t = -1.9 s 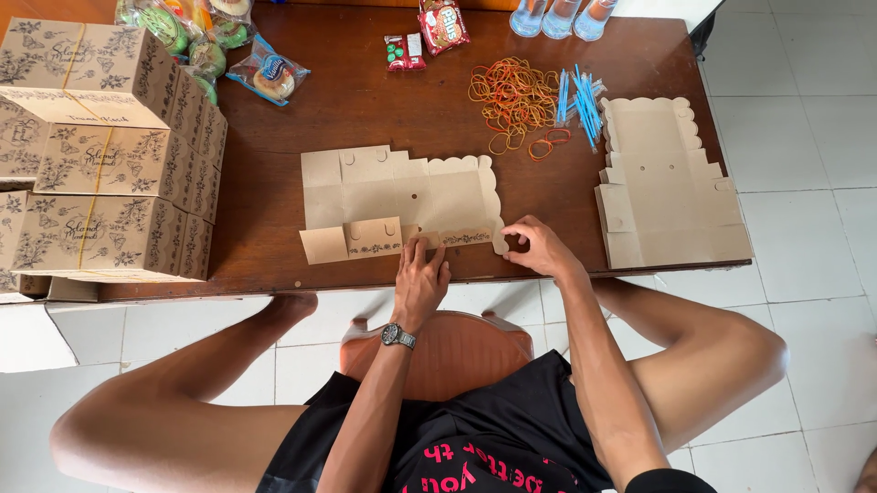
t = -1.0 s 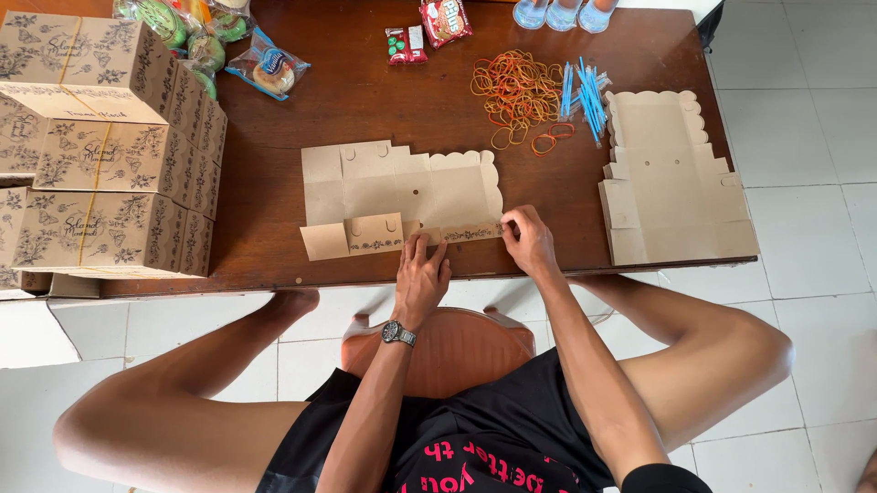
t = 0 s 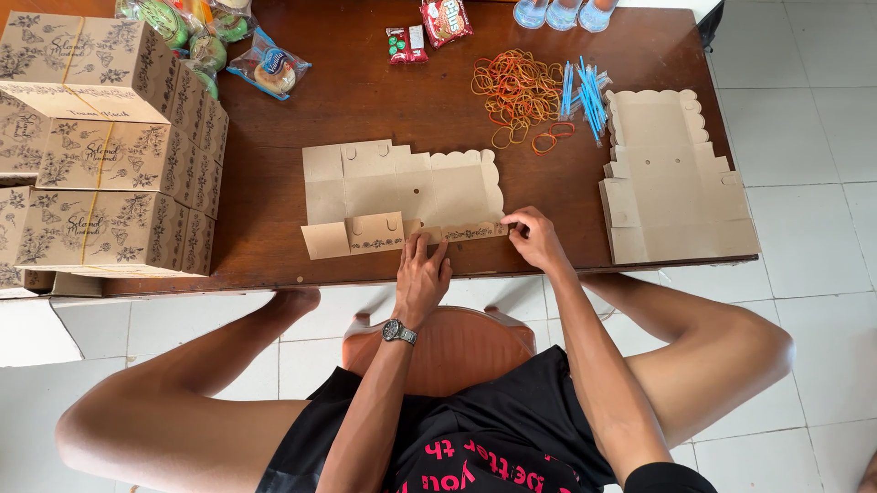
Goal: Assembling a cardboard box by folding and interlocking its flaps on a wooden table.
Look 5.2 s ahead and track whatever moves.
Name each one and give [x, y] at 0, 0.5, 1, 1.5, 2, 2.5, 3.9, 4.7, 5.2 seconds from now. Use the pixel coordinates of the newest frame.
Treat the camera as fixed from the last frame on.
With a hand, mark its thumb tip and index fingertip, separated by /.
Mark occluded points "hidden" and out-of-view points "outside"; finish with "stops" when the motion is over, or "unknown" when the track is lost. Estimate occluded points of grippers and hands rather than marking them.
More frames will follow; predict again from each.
brown cardboard box blank: [406, 199] [405, 198] [407, 196] [411, 193] [411, 190] [411, 188] [414, 199] [404, 201] [432, 204]
left hand: [445, 262]/[445, 243] [445, 264]/[445, 245] [415, 252]/[414, 252] [397, 250]/[383, 244] [405, 249]/[394, 234] [408, 248]/[396, 234] [433, 298]/[427, 272] [386, 289]/[386, 273] [370, 271]/[369, 241]
right hand: [511, 232]/[503, 222] [503, 228]/[502, 219] [502, 239]/[505, 232] [493, 255]/[503, 252] [468, 269]/[477, 264] [425, 290]/[432, 289] [428, 274]/[439, 257] [429, 265]/[427, 238] [426, 260]/[436, 244]

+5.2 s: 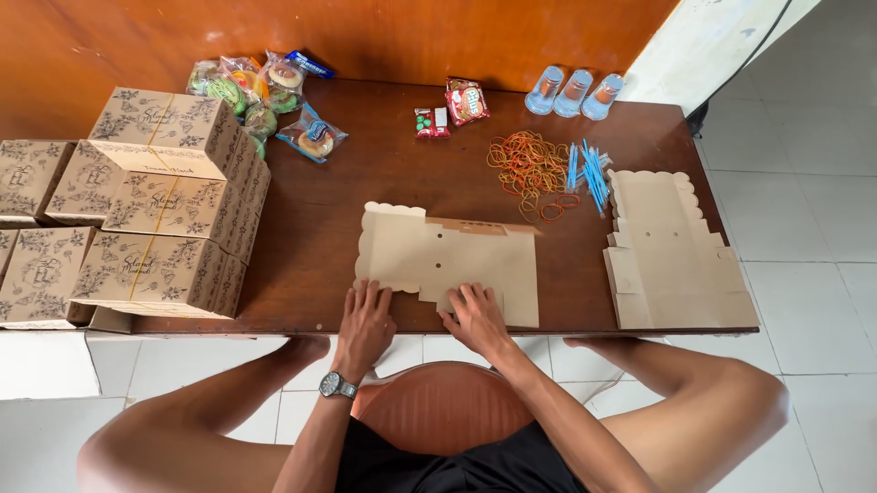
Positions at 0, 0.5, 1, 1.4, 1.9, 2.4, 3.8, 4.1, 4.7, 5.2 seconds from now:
brown cardboard box blank: [449, 260] [464, 274] stops
left hand: [387, 321]/[388, 292] [381, 324]/[381, 314] [387, 332]/[392, 308] [383, 310]/[388, 296] [392, 307]/[387, 293] [394, 308]/[387, 307] stops
right hand: [441, 313]/[451, 298] [450, 317]/[467, 297] [431, 324]/[438, 300] [433, 311]/[438, 304] [437, 318]/[438, 305] [438, 317]/[438, 304] [433, 300]/[441, 300] [424, 305]/[436, 298] [423, 305]/[437, 295] [444, 301]/[444, 289]

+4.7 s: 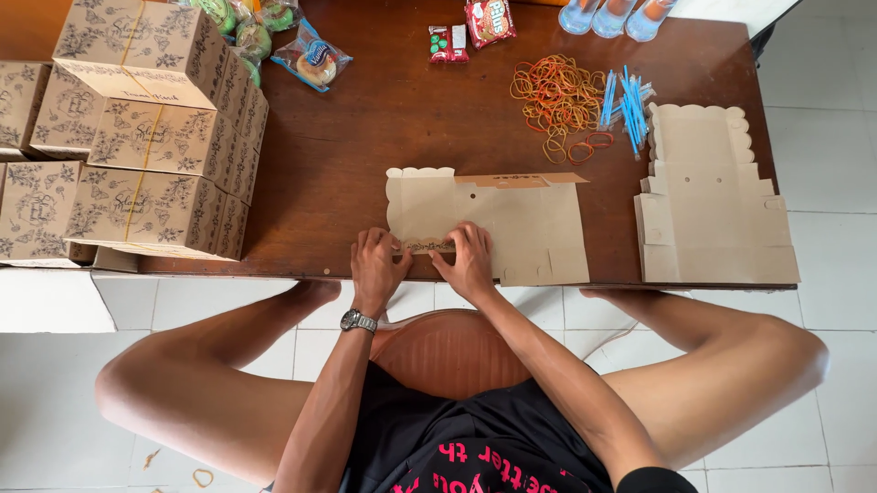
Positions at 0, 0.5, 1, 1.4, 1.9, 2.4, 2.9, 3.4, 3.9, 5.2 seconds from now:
left hand: [406, 253]/[397, 251] [405, 254]/[396, 251] [418, 261]/[443, 248] [412, 268]/[432, 252] [395, 272]/[410, 257] [397, 275]/[408, 257] [395, 275]/[402, 254] [398, 277]/[401, 253] [399, 277]/[403, 254] [440, 280]/[458, 255]
right hand: [433, 254]/[448, 244] [455, 250]/[456, 238] [455, 253]/[451, 249] [453, 253]/[451, 248] [453, 252]/[451, 249] [452, 252]/[450, 249] [450, 252]/[451, 249] [411, 255]/[443, 248] [445, 253]/[449, 244] [505, 261]/[507, 252]

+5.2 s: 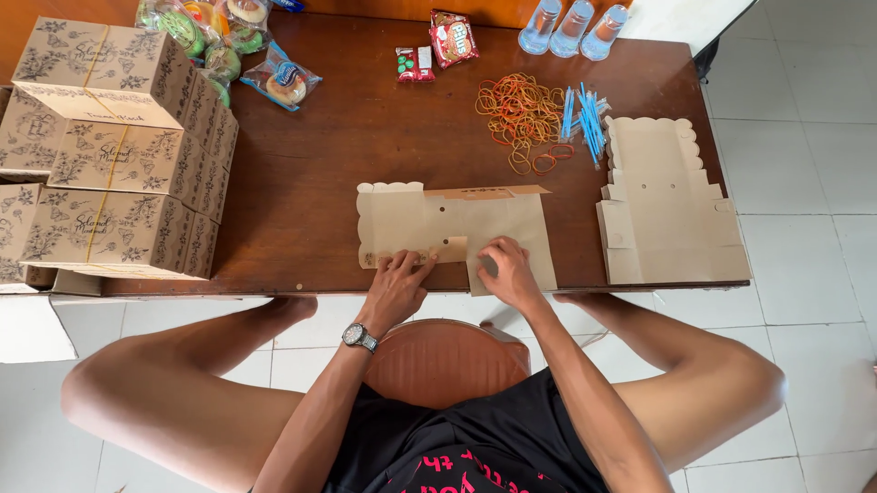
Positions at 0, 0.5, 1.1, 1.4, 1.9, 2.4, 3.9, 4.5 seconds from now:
brown cardboard box blank: [454, 230] [453, 229] [455, 228] [455, 228] [454, 228] [454, 227] [454, 228] [433, 226]
right hand: [479, 269]/[481, 260] [462, 278]/[462, 259] [450, 262]/[462, 257] [447, 261]/[462, 258] [461, 261]/[463, 257] [468, 260]/[461, 256] [473, 263]/[462, 255] [488, 282]/[486, 261]

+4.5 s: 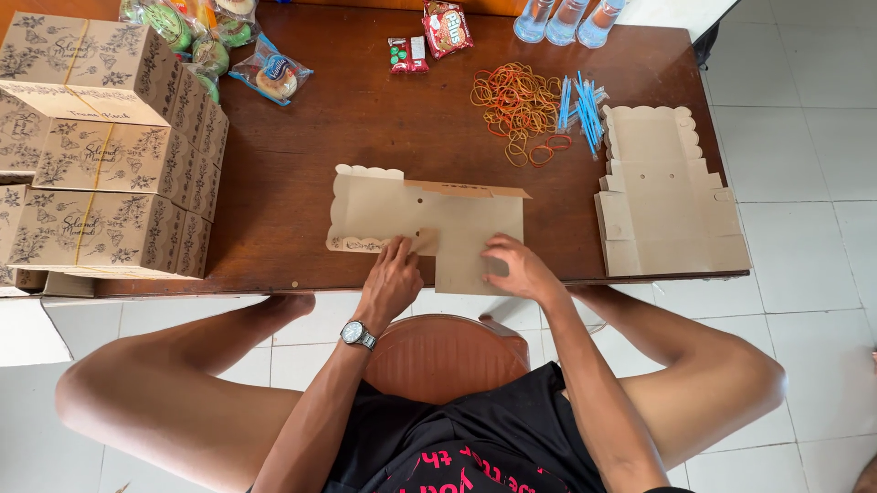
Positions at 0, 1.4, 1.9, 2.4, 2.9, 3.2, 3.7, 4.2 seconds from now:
left hand: [413, 273]/[412, 258] [413, 280]/[430, 252] [416, 281]/[431, 253] [419, 280]/[434, 255] [420, 280]/[433, 256] [419, 278]/[433, 256] [420, 277]/[433, 254] [437, 279]/[454, 251]
right hand: [484, 277]/[482, 257] [492, 251]/[489, 244] [480, 256]/[477, 252] [451, 252]/[477, 251] [456, 252]/[478, 239] [469, 251]/[479, 235] [482, 251]/[480, 239] [480, 250]/[479, 243]

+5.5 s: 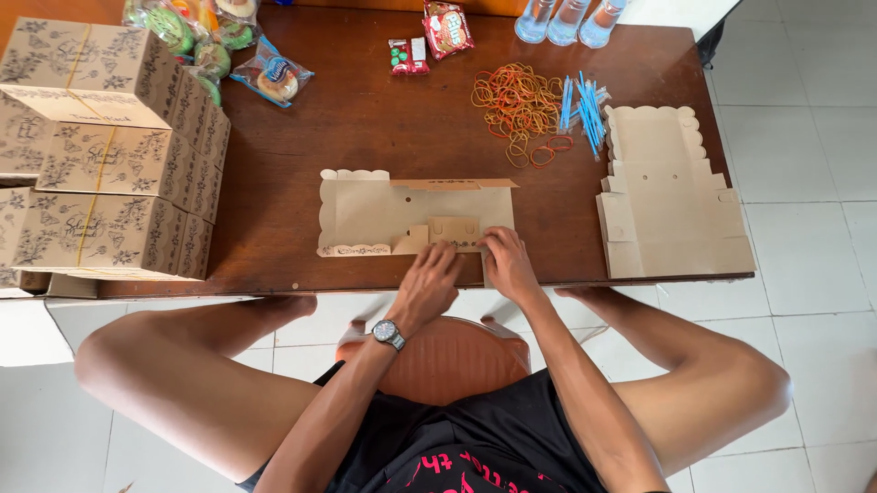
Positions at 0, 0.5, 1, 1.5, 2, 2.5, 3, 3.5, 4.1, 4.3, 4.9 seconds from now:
brown cardboard box blank: [418, 216] [389, 221] stops
left hand: [451, 281]/[462, 259] [437, 282]/[449, 261] [436, 294]/[450, 274] [451, 275]/[455, 252] [451, 281]/[457, 257] [455, 281]/[456, 258] [454, 278]/[453, 258] [455, 278]/[453, 258] [455, 279]/[466, 254] [455, 280]/[466, 255] [444, 276]/[450, 259]
right hand: [490, 254]/[479, 250] [492, 258]/[484, 252] [497, 258]/[489, 246] [479, 248]/[490, 236] [479, 246]/[483, 245] [464, 249]/[482, 247] [473, 250]/[483, 242] [491, 247]/[487, 240] stops

